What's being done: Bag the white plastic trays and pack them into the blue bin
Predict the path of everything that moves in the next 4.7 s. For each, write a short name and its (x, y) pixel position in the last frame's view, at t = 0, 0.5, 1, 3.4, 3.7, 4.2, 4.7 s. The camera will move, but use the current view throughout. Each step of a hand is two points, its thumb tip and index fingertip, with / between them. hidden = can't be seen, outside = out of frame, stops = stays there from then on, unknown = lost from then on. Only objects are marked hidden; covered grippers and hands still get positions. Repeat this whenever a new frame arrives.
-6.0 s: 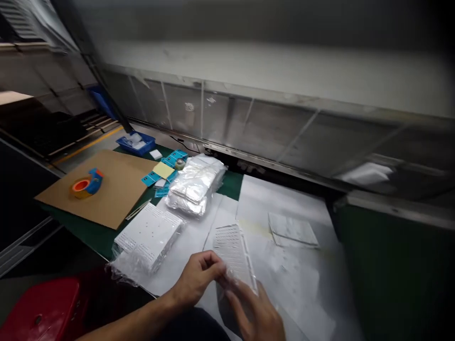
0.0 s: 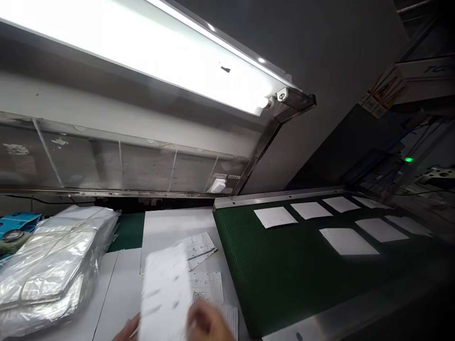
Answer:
white plastic tray: (166, 296) (100, 333) outside (104, 320) (71, 278) (74, 288) (75, 286)
clear plastic bag: hidden hidden hidden (43, 251) (35, 255) (33, 250) (26, 250)

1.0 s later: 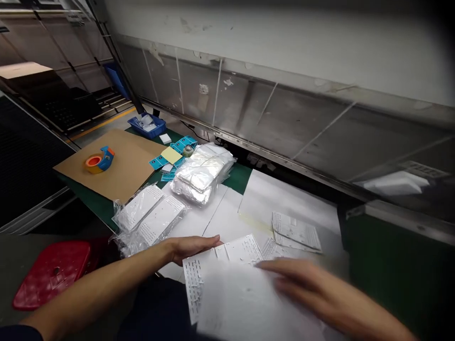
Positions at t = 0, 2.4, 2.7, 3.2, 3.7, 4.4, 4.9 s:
white plastic tray: (217, 260) (229, 227) (219, 189) (217, 196) (216, 194) (218, 186) (219, 181)
clear plastic bag: hidden (206, 164) (203, 164) (203, 160) (203, 159) (178, 162) (126, 174)
left hand: (220, 236)/(233, 256) (201, 176)/(200, 180) (203, 175)/(202, 179) (200, 162)/(200, 167) (196, 158)/(197, 163) (155, 152)/(158, 154) (79, 164)/(77, 157)

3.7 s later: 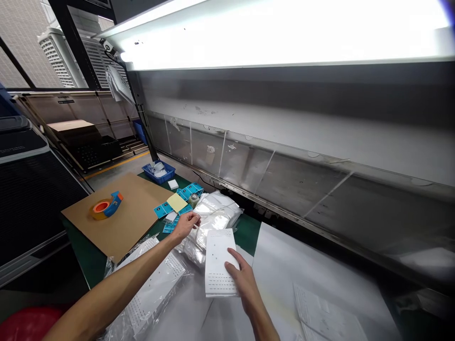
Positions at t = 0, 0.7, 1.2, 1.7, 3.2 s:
white plastic tray: (221, 262) (223, 251) (224, 244) (230, 335) outside
clear plastic bag: (208, 218) (182, 227) (128, 242) outside outside
left hand: (200, 216)/(201, 221) (161, 215)/(163, 216) (85, 231)/(85, 224) outside outside

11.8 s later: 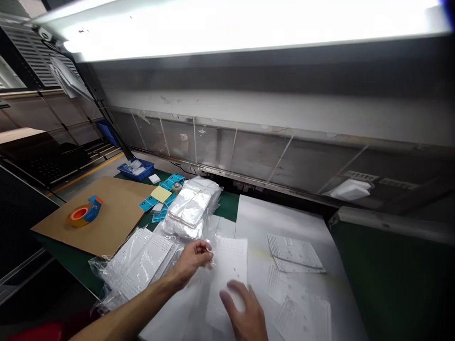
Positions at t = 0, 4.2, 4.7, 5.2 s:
white plastic tray: (229, 279) (142, 276) (139, 265) (134, 271)
clear plastic bag: (210, 242) (135, 283) (134, 274) (129, 278)
left hand: (213, 251)/(212, 251) (105, 301)/(111, 300) (107, 282)/(117, 289) (121, 289)/(128, 290)
right hand: (221, 288)/(224, 286) (160, 254)/(167, 246) (152, 243)/(158, 237) (135, 257)/(146, 239)

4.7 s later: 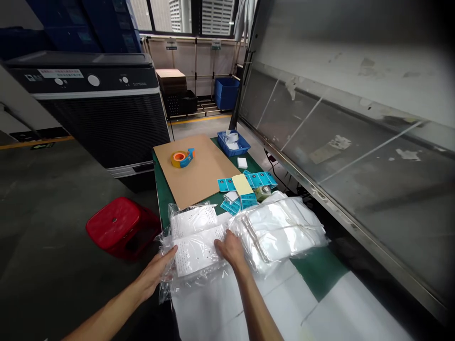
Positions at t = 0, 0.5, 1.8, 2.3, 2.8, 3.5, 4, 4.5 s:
stack of bagged white trays: (199, 265) (199, 265) (210, 294) (204, 304) (207, 290) (182, 225) outside hidden
left hand: (177, 249)/(177, 254) (180, 255)/(182, 257) (184, 298)/(187, 272) (180, 306)/(189, 289) (184, 299)/(186, 278) (170, 219)/(172, 220) unknown
right hand: (218, 239)/(224, 235) (202, 244)/(216, 231) unknown

